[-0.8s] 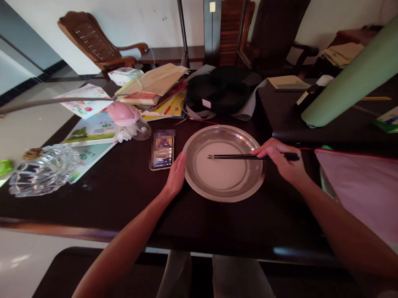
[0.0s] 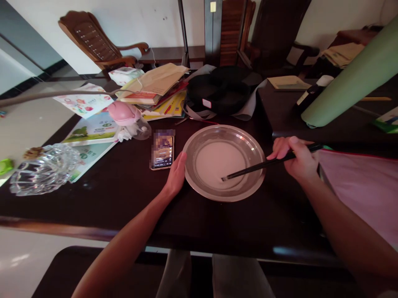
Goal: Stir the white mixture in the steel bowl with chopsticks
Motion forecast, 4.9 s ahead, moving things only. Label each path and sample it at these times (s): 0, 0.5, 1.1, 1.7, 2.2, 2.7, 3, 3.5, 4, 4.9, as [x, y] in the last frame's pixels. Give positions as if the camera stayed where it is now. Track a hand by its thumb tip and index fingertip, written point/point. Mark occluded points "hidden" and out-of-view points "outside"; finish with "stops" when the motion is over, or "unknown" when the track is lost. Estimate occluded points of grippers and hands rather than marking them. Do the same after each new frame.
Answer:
pair of black chopsticks: [272, 162] [275, 159] [269, 163] [260, 164] [268, 164] [273, 162] [252, 159] [253, 162] [256, 164] [273, 156]
right hand: [290, 139]/[279, 159] [297, 137]/[283, 156] [287, 143]/[275, 162] [275, 147]/[266, 163] [284, 142]/[274, 161] [292, 139]/[280, 159] [266, 151]/[256, 161] [267, 150]/[257, 162] [270, 149]/[261, 163] [292, 137]/[279, 153]

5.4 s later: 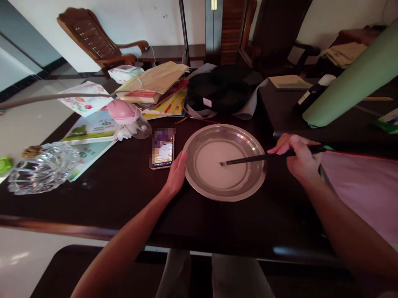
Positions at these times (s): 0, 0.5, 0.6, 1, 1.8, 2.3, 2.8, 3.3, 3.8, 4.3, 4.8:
pair of black chopsticks: [273, 156] [270, 153] [272, 160] [269, 154] [253, 164] [252, 164] [257, 164] [266, 161] [270, 160] [272, 159] [275, 157]
right hand: [291, 137]/[277, 154] [287, 137]/[275, 153] [288, 140]/[276, 157] [284, 139]/[272, 154] [267, 151]/[258, 163] [267, 151]/[257, 163] [273, 147]/[263, 162] [282, 143]/[271, 160] [287, 140]/[275, 158] [291, 139]/[279, 158] [296, 136]/[281, 155]

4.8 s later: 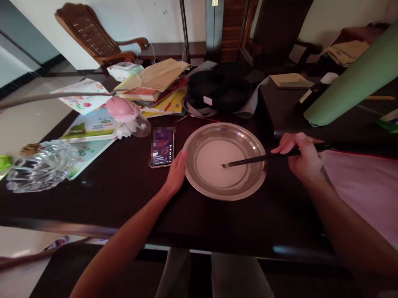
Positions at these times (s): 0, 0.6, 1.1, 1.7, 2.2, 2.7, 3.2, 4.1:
pair of black chopsticks: [275, 156] [269, 160] [272, 158] [260, 163] [261, 164] [261, 162] [264, 162] [271, 160]
right hand: [297, 135]/[282, 154] [287, 141]/[275, 158] [291, 139]/[278, 157] [275, 146]/[264, 161] [277, 146]/[267, 162] [275, 145]/[265, 161] [278, 144]/[268, 160] [287, 141]/[275, 158]

